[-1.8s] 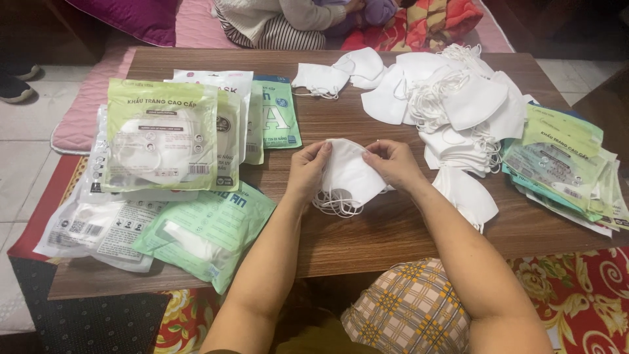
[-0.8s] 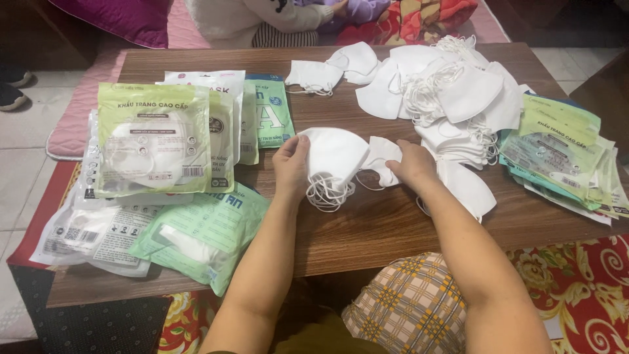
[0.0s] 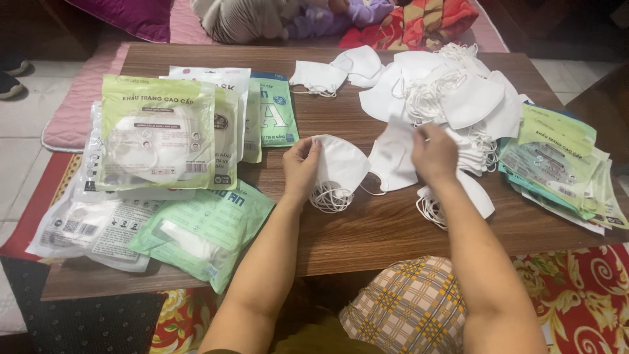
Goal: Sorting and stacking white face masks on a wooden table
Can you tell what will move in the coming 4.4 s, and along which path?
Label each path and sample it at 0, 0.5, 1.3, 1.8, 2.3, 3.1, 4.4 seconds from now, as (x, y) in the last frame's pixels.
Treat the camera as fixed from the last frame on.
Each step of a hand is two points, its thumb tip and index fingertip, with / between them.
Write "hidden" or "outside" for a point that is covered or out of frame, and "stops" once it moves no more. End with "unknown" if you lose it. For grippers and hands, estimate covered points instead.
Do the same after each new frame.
white face mask: (395, 155) (362, 170) (388, 160) (354, 174) (350, 176) (344, 166) hidden
white face mask: hidden hidden hidden hidden hidden (385, 165) (350, 171)
white face mask: (472, 195) (472, 195) (472, 195) (472, 195) (472, 195) (472, 195) (455, 183)
left hand: (318, 143)/(320, 137) (327, 145)/(327, 140) (320, 148)/(321, 143) (325, 148)/(326, 144) (331, 148)/(332, 145) (321, 143)/(321, 139) (327, 152)/(327, 151)
right hand: (412, 137)/(414, 137) (373, 155)/(374, 151) (399, 141)/(394, 138) (367, 158)/(367, 156) (360, 158)/(359, 156) (387, 170)/(400, 151) (450, 175)/(456, 161)

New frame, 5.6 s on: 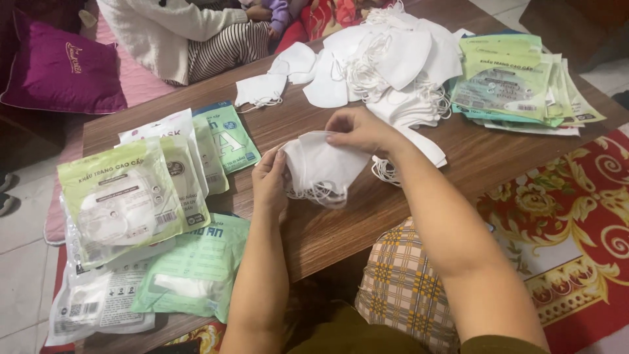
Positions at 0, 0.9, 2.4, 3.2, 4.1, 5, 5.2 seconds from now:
stack of white face masks: (316, 172) (303, 172) (311, 175) (310, 174) (307, 178) (307, 184) (302, 180)
white face mask: (332, 161) (331, 154) (316, 169) (314, 169) hidden hidden hidden
white face mask: (423, 148) (423, 148) (401, 148) (403, 151) (318, 176) (315, 186) (315, 170)
right hand: (328, 141)/(328, 131) (328, 133)/(327, 125) (408, 158)/(408, 137) (399, 133)/(398, 124) (311, 154)/(311, 143) (306, 166)/(301, 156) (314, 148)/(311, 139)

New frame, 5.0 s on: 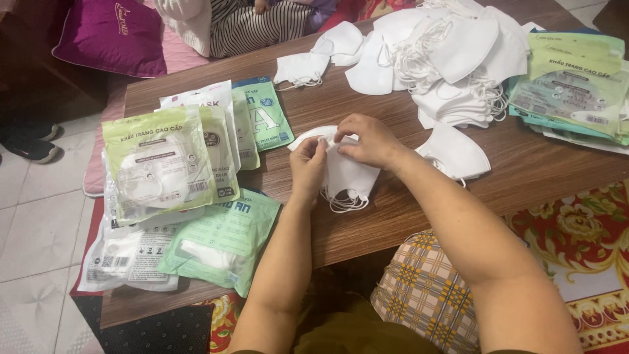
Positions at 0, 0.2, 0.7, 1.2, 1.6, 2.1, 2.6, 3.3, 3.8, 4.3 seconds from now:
stack of white face masks: (341, 169) (337, 165) (343, 163) (349, 158) (324, 148) (333, 158) (319, 165) (336, 167) (305, 143) (297, 144)
white face mask: (349, 172) (351, 157) (354, 161) (352, 152) (326, 142) (337, 153) hidden hidden hidden hidden
white face mask: (456, 151) (456, 151) (456, 151) (456, 151) (456, 137) (443, 135) (423, 132) (355, 159) (297, 140) hidden
small stack of white face masks: hidden hidden hidden hidden hidden hidden hidden hidden (343, 156) (364, 133)
left hand: (323, 142)/(327, 139) (321, 140)/(325, 137) (325, 140)/(326, 136) (317, 139)/(316, 136) (305, 137)/(290, 121) (315, 151)/(315, 141) (291, 140)/(299, 140) (301, 131)/(315, 140) (273, 130)/(284, 129) (273, 131)/(281, 129)
right hand: (342, 151)/(338, 141) (354, 134)/(352, 124) (348, 140)/(349, 133) (416, 129)/(417, 124) (429, 144)/(443, 134) (401, 98)/(397, 115) (352, 125)/(349, 118) (337, 140)/(338, 133) (352, 113)/(348, 112) (352, 161)/(353, 153)

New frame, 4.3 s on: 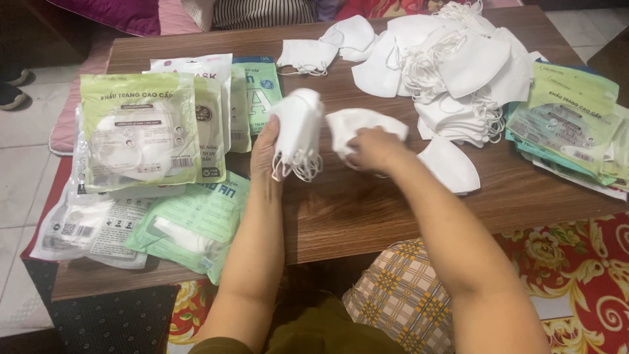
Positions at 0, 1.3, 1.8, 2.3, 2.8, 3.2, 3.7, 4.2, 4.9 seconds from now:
stack of white face masks: (298, 133) (319, 162) (324, 163) (325, 155) (325, 154) (324, 154) (320, 154) (321, 160) (326, 159)
small stack of white face masks: (364, 133) (301, 154) stops
white face mask: hidden (344, 147) (337, 155) (330, 148) (329, 147) (328, 147) (323, 146) hidden hidden
white face mask: hidden hidden hidden (382, 133) (381, 134) (382, 136) (385, 132) (333, 152) (333, 153)
left hand: (276, 115)/(283, 115) (306, 130)/(312, 129) (311, 131)/(316, 128) (298, 126)/(303, 125) (299, 127)/(303, 126) (298, 127)/(302, 126) (298, 127)/(304, 126) (304, 128)/(310, 126) (306, 129)/(314, 128)
right hand: (347, 158)/(349, 151) (352, 130)/(357, 120) (342, 135)/(344, 128) (387, 144)/(398, 119) (387, 146)/(401, 130) (389, 149)/(397, 138) (383, 127)/(396, 104) (336, 138)/(341, 131) (333, 143)/(337, 136)

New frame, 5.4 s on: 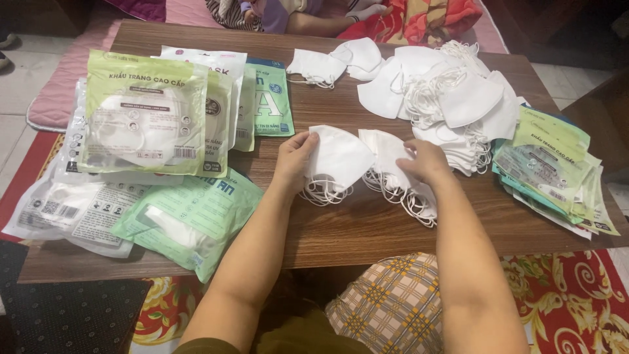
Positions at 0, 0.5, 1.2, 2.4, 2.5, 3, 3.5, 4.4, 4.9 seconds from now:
stack of white face masks: (336, 163) (333, 164) (329, 166) (336, 165) (336, 166) (333, 165) (329, 169) (332, 173) (332, 176)
white face mask: (388, 153) (391, 155) (368, 149) (341, 158) (341, 159) (338, 158) hidden hidden hidden
white face mask: hidden hidden hidden (387, 152) (387, 153) (394, 148) (352, 158) (343, 165) (338, 173)
left hand: (313, 134)/(316, 132) (313, 136)/(317, 134) (316, 137)/(319, 135) (314, 135)/(317, 133) (314, 136)/(317, 134) (314, 135)/(317, 133) (317, 136)/(320, 134) (322, 138)/(326, 136) (325, 146)/(333, 141)
right hand: (396, 163)/(403, 148) (406, 158)/(413, 148) (381, 136)/(383, 129) (392, 163)/(403, 148) (392, 163)/(405, 147) (408, 132)/(413, 128) (366, 138)/(371, 130) (351, 143)/(352, 136) (338, 152)/(337, 138)

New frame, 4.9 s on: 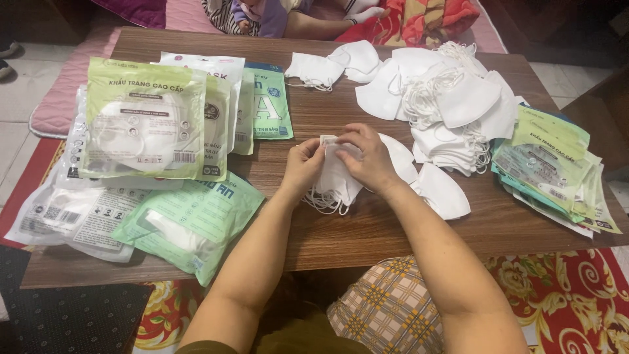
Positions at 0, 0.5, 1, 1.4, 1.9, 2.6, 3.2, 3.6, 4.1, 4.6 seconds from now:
stack of white face masks: (332, 177) (336, 179) (337, 180) (336, 179) (338, 181) (340, 182) (332, 161) (332, 161) (336, 165) (338, 173)
white face mask: (338, 174) (344, 176) (345, 178) (344, 177) (345, 179) (347, 181) (337, 154) (337, 153) (342, 159) hidden
white face mask: hidden hidden hidden hidden hidden hidden (385, 156) (385, 158) (391, 121) (345, 168)
left hand: (326, 147)/(333, 143) (330, 146)/(334, 144) (333, 148)/(338, 148) (329, 145)/(337, 148) (334, 147)/(340, 150) (338, 151)/(344, 155) (311, 130)/(314, 130) (310, 133)/(313, 133) (318, 150)/(328, 140) (329, 138)/(331, 141)
right hand: (339, 153)/(337, 139) (347, 153)/(347, 147) (343, 154)/(342, 139) (345, 155)/(341, 144) (345, 158)/(343, 148) (344, 156)/(346, 148) (382, 142)/(380, 133) (387, 165)/(393, 149) (407, 115)/(413, 110) (351, 152)/(351, 148)

